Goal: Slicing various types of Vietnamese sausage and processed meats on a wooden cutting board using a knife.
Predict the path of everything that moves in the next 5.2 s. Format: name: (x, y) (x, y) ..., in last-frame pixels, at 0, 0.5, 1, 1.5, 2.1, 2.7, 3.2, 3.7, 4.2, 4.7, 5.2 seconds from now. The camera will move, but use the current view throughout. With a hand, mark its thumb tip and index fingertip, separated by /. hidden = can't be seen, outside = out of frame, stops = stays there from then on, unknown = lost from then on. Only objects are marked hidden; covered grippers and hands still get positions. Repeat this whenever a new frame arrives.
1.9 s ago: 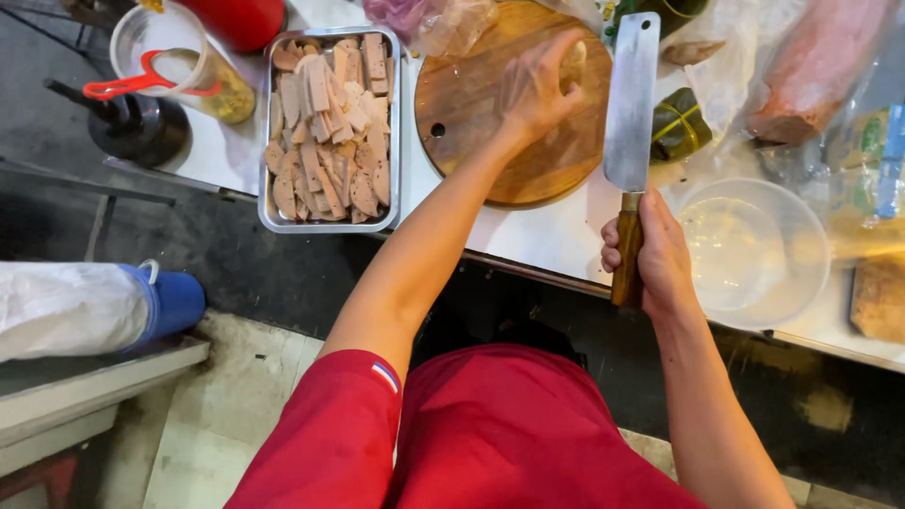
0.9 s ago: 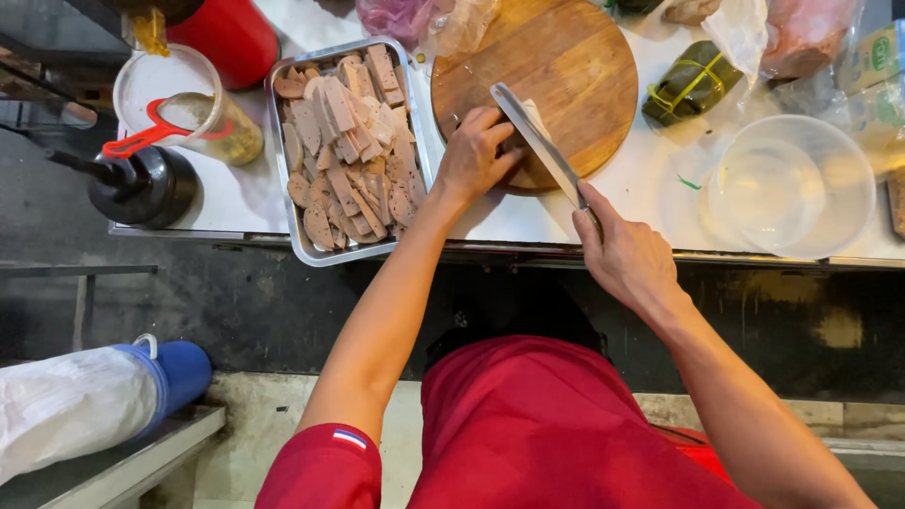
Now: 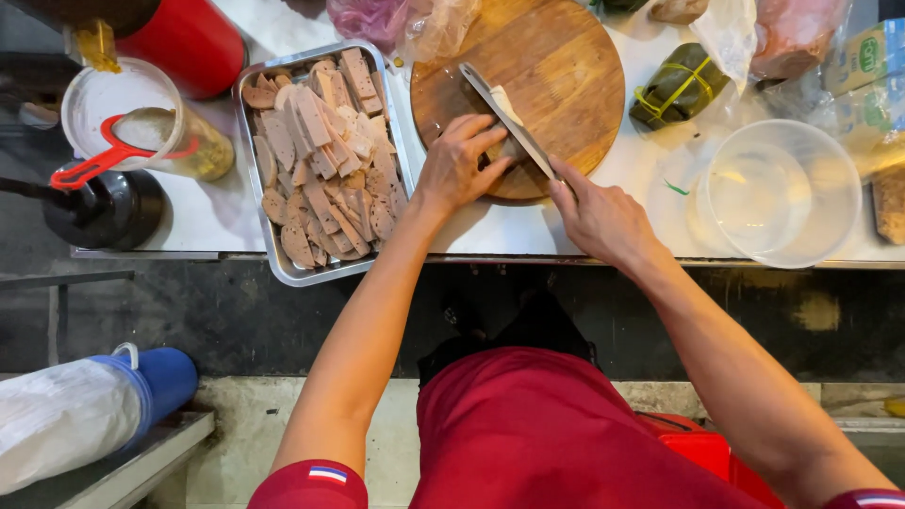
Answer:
wood-handled cleaver knife: (526, 144) (555, 188) (552, 189) (529, 159) (522, 155) (514, 149) (545, 195) (541, 189) (523, 167) (542, 194) (506, 148)
left hand: (504, 161)/(501, 131) (501, 161)/(495, 135) (500, 165)/(492, 139) (498, 166)/(492, 138) (496, 165)/(493, 139) (497, 165)/(492, 140) stops
right hand: (554, 187)/(557, 163) (586, 240)/(585, 207) (583, 237)/(581, 206) (564, 205)/(559, 178) (556, 199)/(552, 176) (552, 198)/(546, 176) (583, 245)/(577, 215) (578, 237)/(571, 209) (559, 211)/(553, 186) (580, 240)/(572, 213) (543, 191)/(538, 167)

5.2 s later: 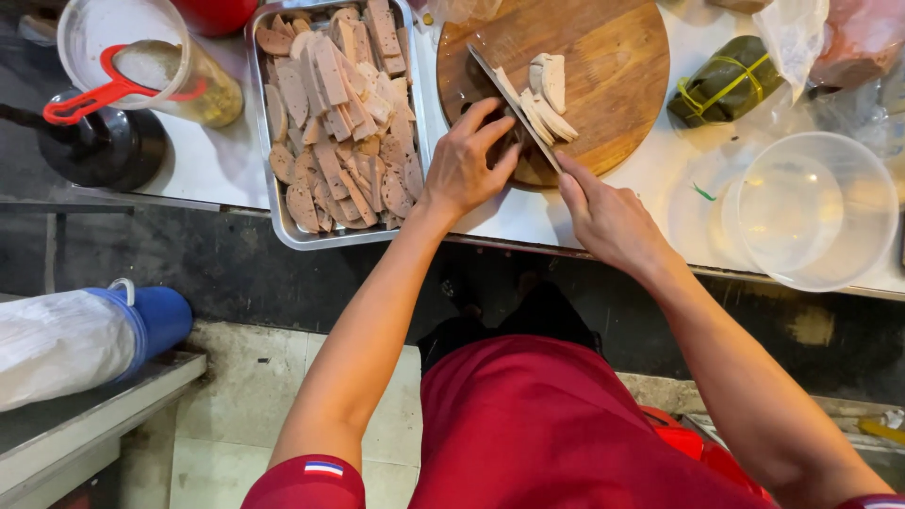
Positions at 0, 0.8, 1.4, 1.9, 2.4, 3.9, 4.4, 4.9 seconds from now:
wood-handled cleaver knife: (532, 131) (532, 130) (562, 188) (549, 140) (547, 163) (582, 142) (588, 152) (596, 157)
pale pork sausage piece: (536, 110) (535, 108) (539, 116) (540, 108) (538, 117) (547, 96) (552, 98) (544, 91)
left hand: (515, 148)/(509, 120) (514, 145)/(507, 115) (512, 143)/(507, 114) (513, 142)/(508, 113) (513, 145)/(505, 116) (541, 109)/(551, 86) (543, 59)/(557, 31) (554, 98)/(499, 70)
right hand: (565, 183)/(563, 156) (564, 181)/(559, 159) (597, 240)/(588, 212) (584, 192)/(575, 174) (581, 213)/(570, 194) (602, 207)/(614, 172) (609, 214)/(621, 180) (628, 203)/(603, 195)

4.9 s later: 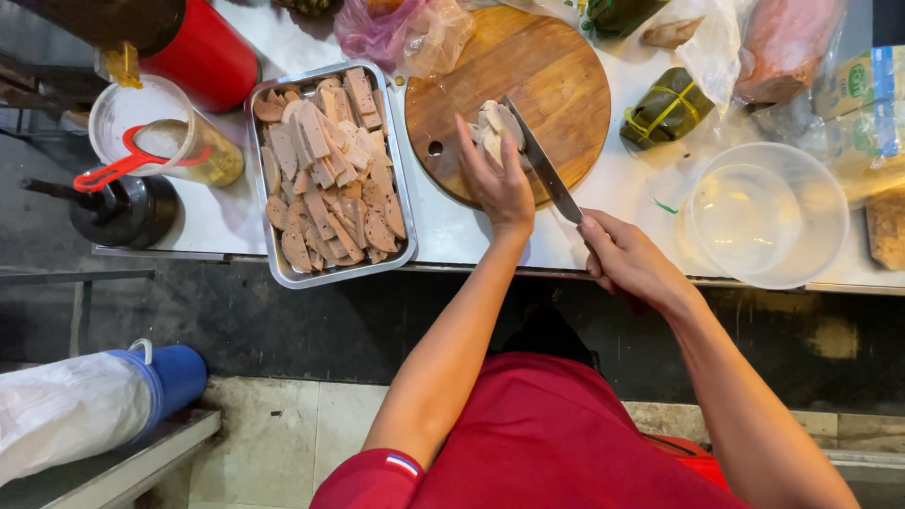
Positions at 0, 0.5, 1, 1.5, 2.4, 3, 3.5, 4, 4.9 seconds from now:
wood-handled cleaver knife: (553, 184) (549, 209) (438, 193) (435, 178) (412, 194) (415, 180) (444, 154) (564, 130) (547, 121)
pale pork sausage piece: (496, 130) (517, 118) (373, 105) (336, 105) (340, 126) stops
pink plastic bag: (376, 30) (376, 30) (376, 30) (376, 30) (376, 30) (376, 30) (376, 30) outside hidden
left hand: (506, 135)/(457, 116) (534, 126)/(525, 102) (401, 106)/(393, 86) (363, 105)/(358, 96) (298, 125)/(263, 97) (288, 151)/(275, 155) (301, 173)/(285, 156) outside unknown
right hand: (585, 223)/(565, 218) (571, 232)/(548, 240) (469, 200)/(456, 228) (480, 191)/(475, 227) (430, 227)/(428, 189) (442, 231)/(442, 192) (469, 211)/(468, 173) (570, 185)/(572, 150) (565, 188)/(566, 145)

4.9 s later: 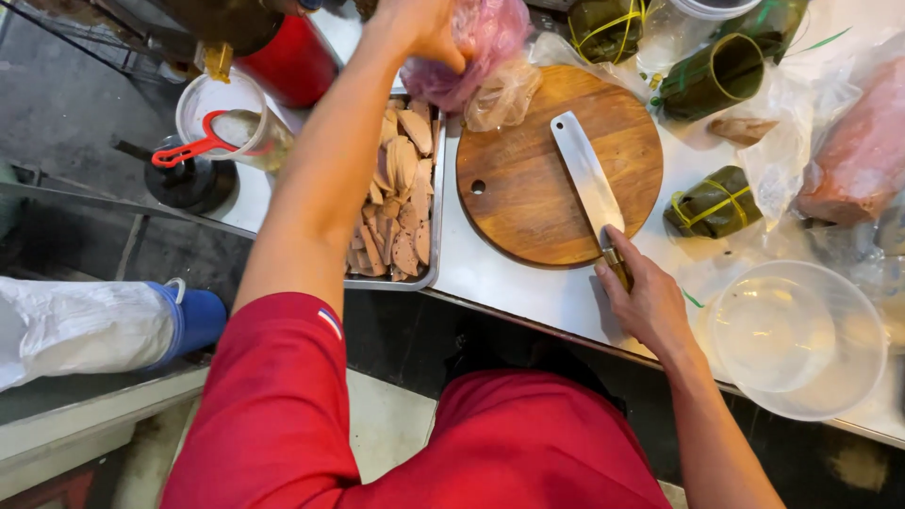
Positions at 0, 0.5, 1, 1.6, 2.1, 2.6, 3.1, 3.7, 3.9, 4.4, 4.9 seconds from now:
wood-handled cleaver knife: (597, 198) (574, 197) (536, 130) (581, 236) (558, 234) (567, 234) (581, 211) (566, 218) (567, 219) (569, 252) (556, 215)
marbled head cheese block: hidden hidden (412, 77) (578, 186) (543, 185) (553, 185) (549, 180) (539, 184) (540, 189) (535, 191) (530, 185)
right hand: (599, 268)/(611, 226) (587, 262)/(588, 225) (540, 171)/(541, 138) (582, 278)/(582, 244) (556, 282)/(562, 241) (563, 286)/(570, 241) (583, 282)/(597, 237) (575, 276)/(578, 246) (574, 279)/(576, 249) (579, 321)/(583, 296) (563, 282)/(566, 260)

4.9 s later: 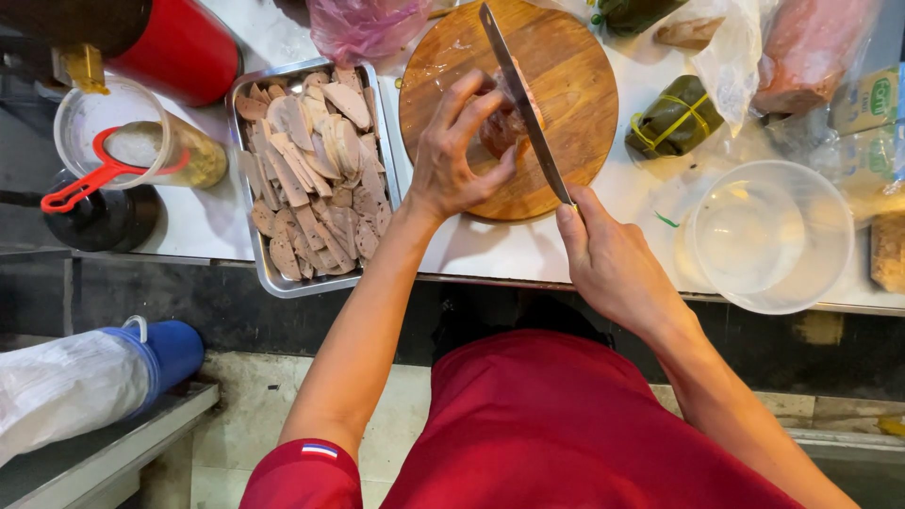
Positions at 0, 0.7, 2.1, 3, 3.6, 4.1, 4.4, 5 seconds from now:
wood-handled cleaver knife: (540, 141) (535, 127) (544, 154) (525, 109) (547, 181) (521, 128) (515, 119) (545, 191)
marbled head cheese block: (503, 116) (510, 116) (516, 116) (515, 103) (516, 117) (513, 112) (518, 120) (520, 125)
left hand: (513, 149)/(499, 92) (515, 150)/(501, 93) (520, 153)/(508, 110) (520, 148)/(508, 99) (520, 156)/(510, 105) (521, 151)/(510, 100) (525, 154)/(517, 108) (526, 159)/(521, 113)
right hand: (564, 212)/(559, 188) (552, 189)/(556, 170) (564, 213)/(567, 184) (537, 172)/(544, 150) (569, 235)/(574, 214) (537, 188)/(550, 171) (530, 175)/(543, 155) (557, 237)/(577, 239)

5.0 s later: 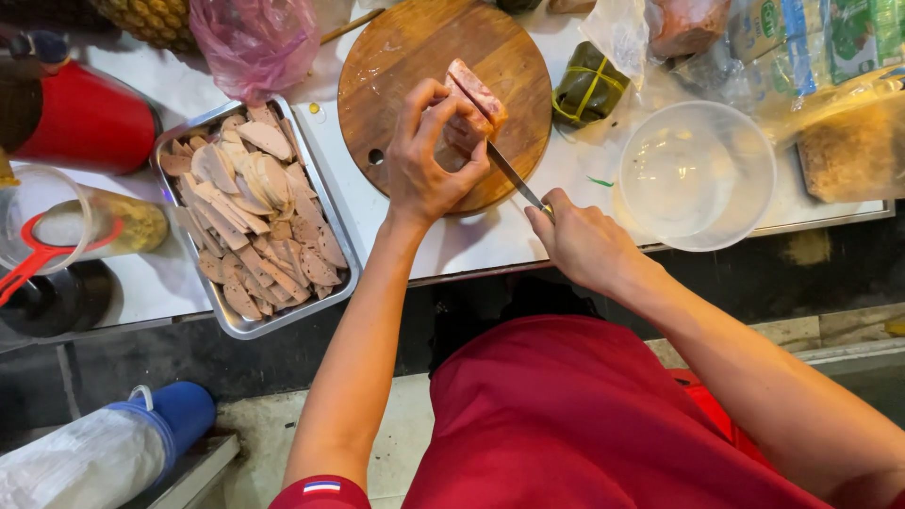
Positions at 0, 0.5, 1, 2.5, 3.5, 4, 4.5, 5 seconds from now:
wood-handled cleaver knife: (509, 170) (475, 123) (486, 109) (510, 132) (531, 81) outside outside outside
marbled head cheese block: (465, 112) (465, 97) (450, 102) outside hidden hidden hidden hidden
pink plastic bag: (257, 45) (257, 45) (257, 45) (257, 45) outside outside stops
large pink ham roll in plastic: (689, 24) (689, 24) (689, 24) (689, 24) (689, 24) outside outside outside
left hand: (480, 143)/(461, 100) (478, 134)/(462, 91) (467, 136)/(432, 85) outside outside outside outside outside
right hand: (530, 212)/(552, 210) (498, 172)/(522, 162) (510, 136)/(513, 163) (532, 164)/(528, 168) (552, 135)/(538, 131) (844, 52)/(815, 68) outside/(873, 86) outside

